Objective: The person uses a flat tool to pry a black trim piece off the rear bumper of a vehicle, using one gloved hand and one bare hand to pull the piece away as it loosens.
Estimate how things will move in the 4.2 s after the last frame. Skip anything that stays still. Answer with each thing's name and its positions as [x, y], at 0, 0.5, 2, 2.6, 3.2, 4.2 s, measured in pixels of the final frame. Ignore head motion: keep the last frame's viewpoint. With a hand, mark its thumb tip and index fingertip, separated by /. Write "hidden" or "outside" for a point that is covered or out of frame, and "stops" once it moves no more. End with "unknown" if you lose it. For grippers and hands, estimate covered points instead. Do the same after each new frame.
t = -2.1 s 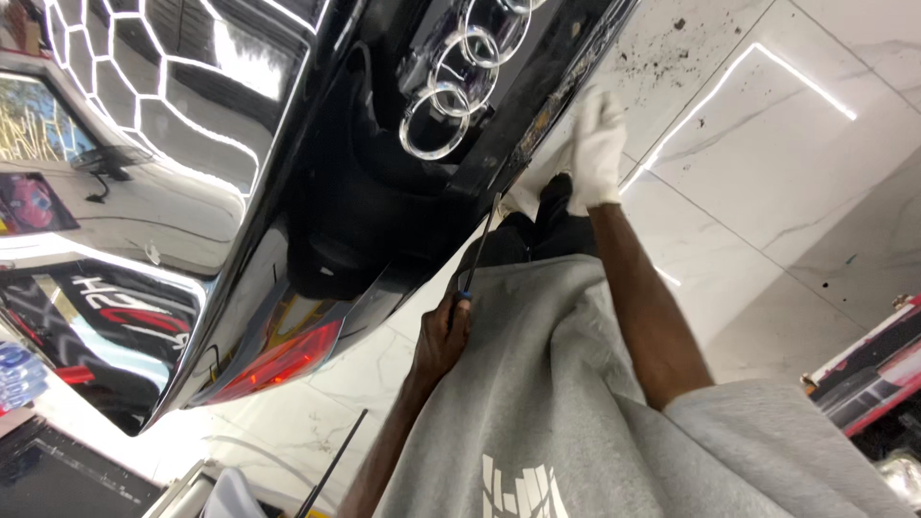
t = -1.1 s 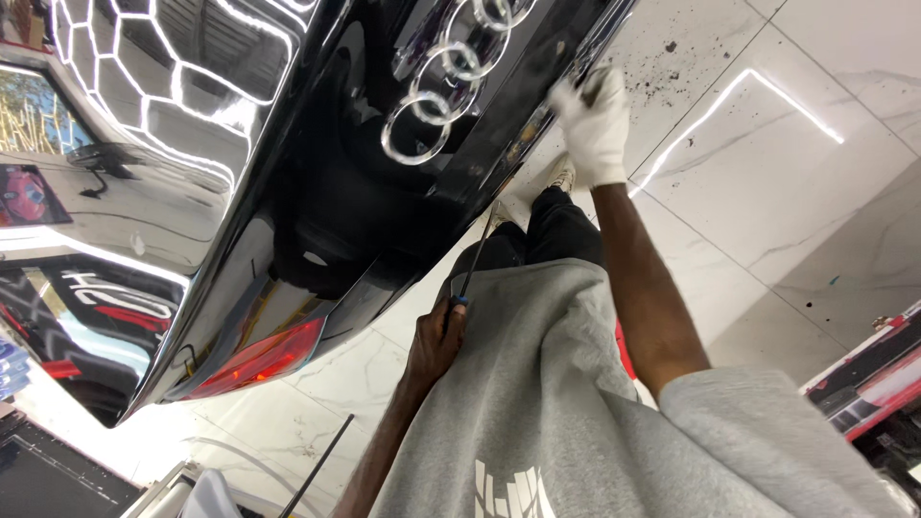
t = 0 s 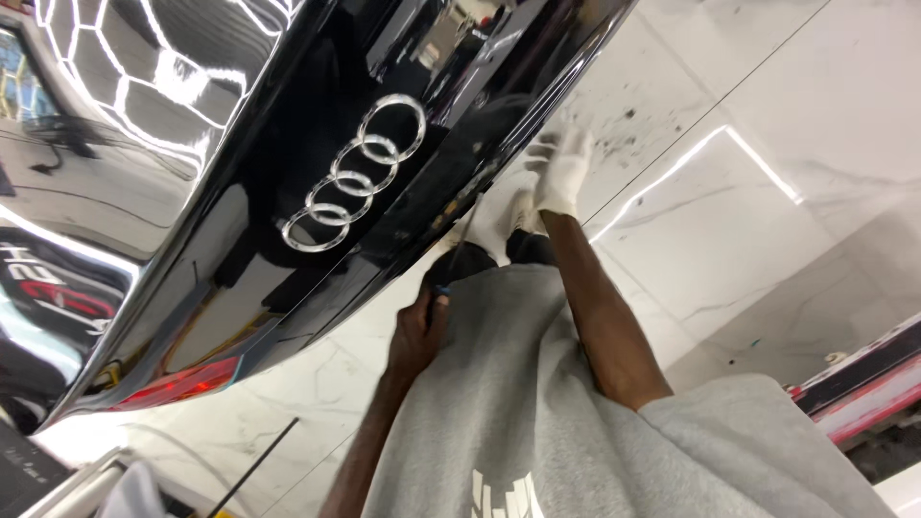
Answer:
long flat screwdriver with black and blue handle: [453, 260] [448, 234] [460, 221] [464, 220] [440, 277] [436, 232]
left hand: [442, 298]/[447, 307] [442, 263]/[444, 252] [455, 241]/[442, 252] [465, 237]/[454, 255] [425, 311]/[421, 331] [427, 238]/[421, 262]
right hand: [582, 130]/[559, 133] [464, 190]/[448, 207] [477, 175]/[463, 191] [482, 175]/[469, 192] [556, 137]/[536, 146] [455, 188]/[442, 205]

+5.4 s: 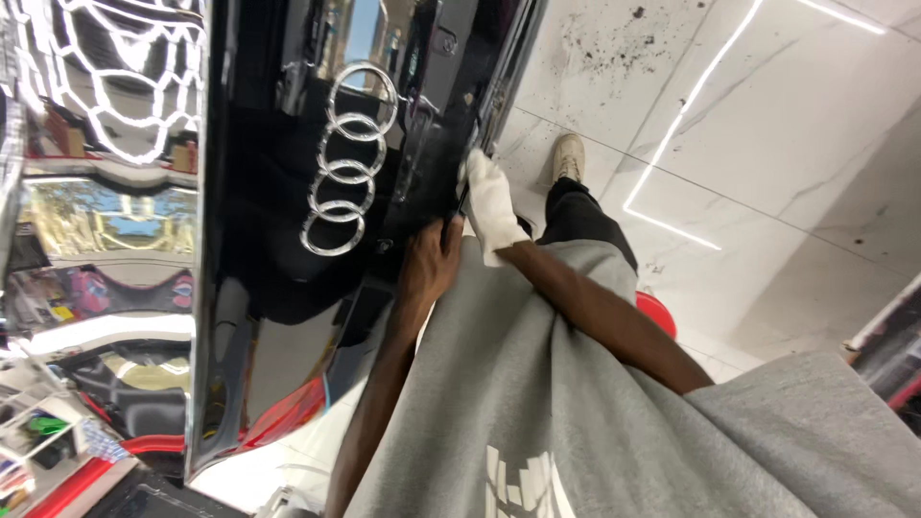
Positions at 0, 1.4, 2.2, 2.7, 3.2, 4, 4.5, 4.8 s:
long flat screwdriver with black and blue handle: [462, 201] [465, 189] [467, 180] [495, 187] [502, 238] [475, 241] [465, 233] [463, 230]
left hand: [464, 221]/[456, 227] [468, 215]/[462, 214] [476, 210]/[470, 201] [504, 203]/[491, 201] [501, 274]/[505, 298] [476, 275]/[487, 301] [461, 260]/[468, 286] [462, 264]/[459, 255]
right hand: [469, 151]/[460, 175] [483, 140]/[467, 162] [514, 123]/[486, 147] [555, 85]/[519, 113] [562, 13]/[574, 38] [543, 79]/[551, 60] [549, 87]/[554, 96] [462, 178]/[465, 197]

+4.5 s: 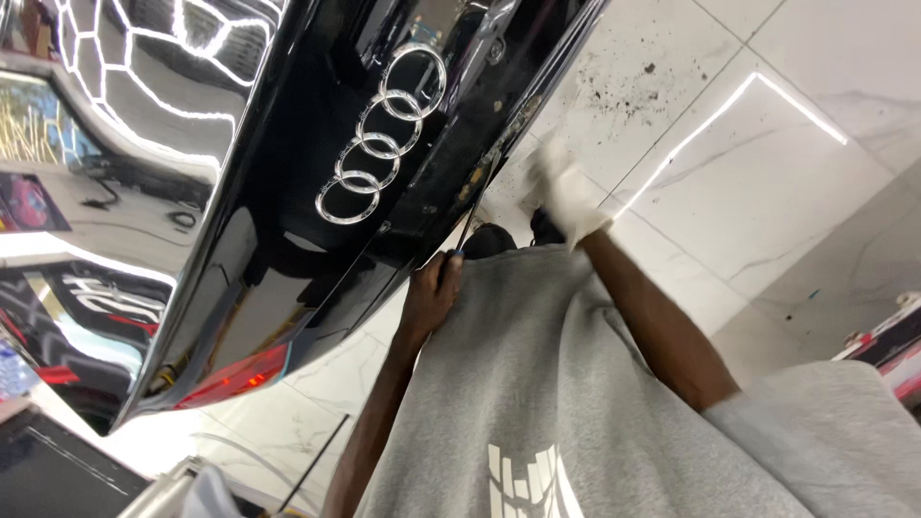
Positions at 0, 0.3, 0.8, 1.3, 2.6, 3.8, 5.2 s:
long flat screwdriver with black and blue handle: [465, 230] [459, 228] [460, 208] [448, 212] [462, 205] [466, 205] [469, 212]
left hand: [456, 256]/[456, 281] [451, 260]/[450, 251] [442, 236]/[443, 230] [442, 226]/[428, 241] [455, 221]/[446, 249] [465, 219]/[456, 241] [468, 224]/[459, 241]
right hand: [576, 113]/[578, 122] [473, 178]/[470, 196] [482, 158]/[466, 181] [477, 158]/[467, 174] [484, 161]/[472, 180] [484, 175]/[477, 170] [474, 200]/[474, 186]

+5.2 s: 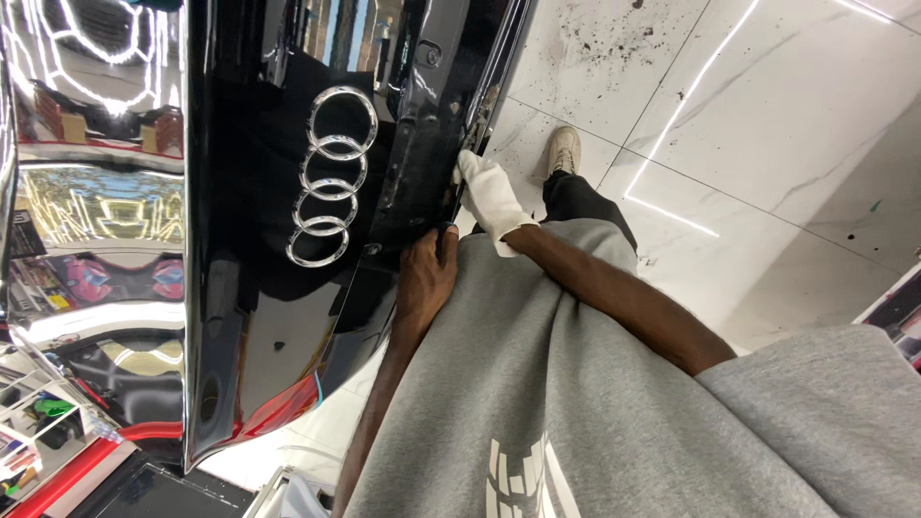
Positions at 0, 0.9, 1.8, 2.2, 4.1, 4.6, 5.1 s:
long flat screwdriver with black and blue handle: [456, 213] [455, 202] [460, 261] [442, 281] [484, 280] [465, 229] [461, 267]
left hand: [454, 228]/[450, 246] [456, 221]/[449, 243] [455, 297]/[450, 327] [438, 323]/[431, 346] [494, 309]/[501, 325] [477, 250]/[472, 255] [471, 298]/[475, 309]
right hand: [463, 198]/[458, 184] [468, 153]/[459, 176] [514, 111]/[502, 124] [533, 97]/[519, 104] [513, 126]/[491, 172] [454, 178]/[456, 204] [457, 111]/[470, 142]

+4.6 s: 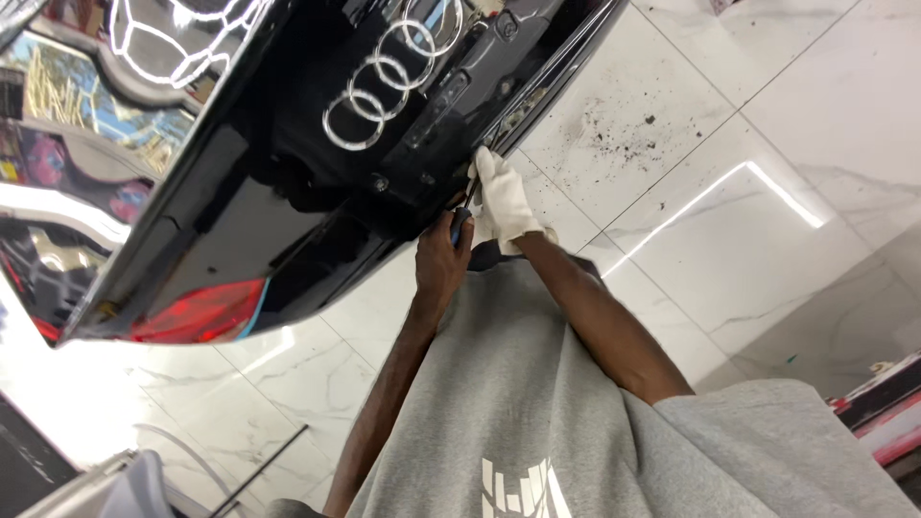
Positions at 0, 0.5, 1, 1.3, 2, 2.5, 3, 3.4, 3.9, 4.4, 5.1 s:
long flat screwdriver with black and blue handle: [468, 199] [448, 237] [511, 240] [538, 222] [534, 222] [523, 251] [497, 284] [458, 304] [423, 312] [416, 293] [409, 262]
left hand: [472, 218]/[463, 227] [447, 266]/[445, 282] [519, 273]/[520, 288] [541, 257]/[540, 272] [536, 255]/[531, 272] [538, 285]/[534, 307] [511, 317]/[514, 336] [467, 337]/[471, 351] [426, 342]/[426, 350] [412, 322]/[409, 329] [405, 283]/[395, 280]
right hand: [477, 148]/[467, 177] [497, 101]/[497, 132] [561, 131]/[559, 163] [577, 87]/[578, 92] outside outside outside [578, 15]/outside [434, 233]/[448, 190] [424, 257]/[436, 253] [424, 225]/[408, 248]

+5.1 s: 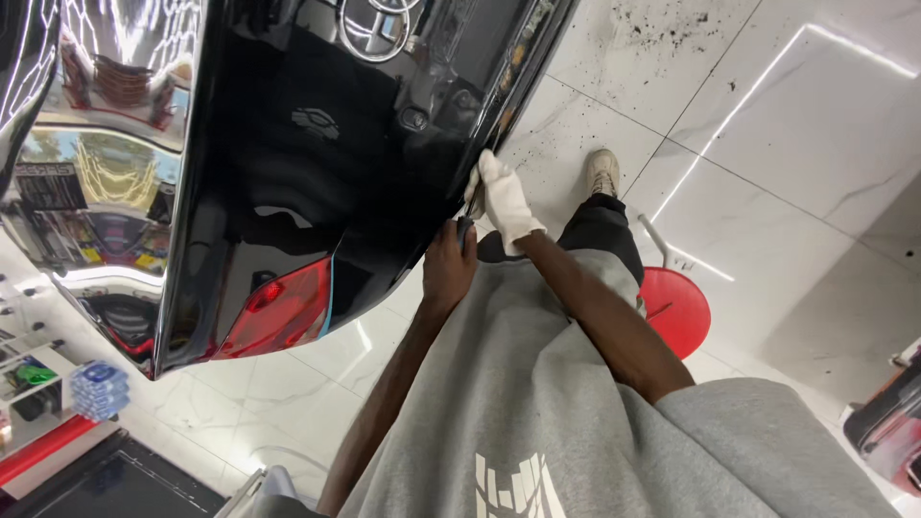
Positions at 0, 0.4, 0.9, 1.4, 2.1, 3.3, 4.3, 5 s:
long flat screwdriver with black and blue handle: [471, 204] [485, 195] [492, 196] [496, 193] [497, 188] [493, 204] stops
left hand: [473, 229]/[460, 231] [487, 222]/[477, 230] [496, 230]/[486, 240] [501, 224]/[494, 238] [496, 219]/[491, 235] [492, 234]/[492, 248] [495, 233]/[495, 248] [501, 230]/[504, 247]
right hand: [477, 155]/[465, 188] [490, 152]/[480, 183] [492, 159]/[486, 190] [490, 160]/[487, 190] [489, 153]/[483, 185] [485, 168]/[483, 198] [490, 165]/[488, 194] [492, 165]/[493, 194]

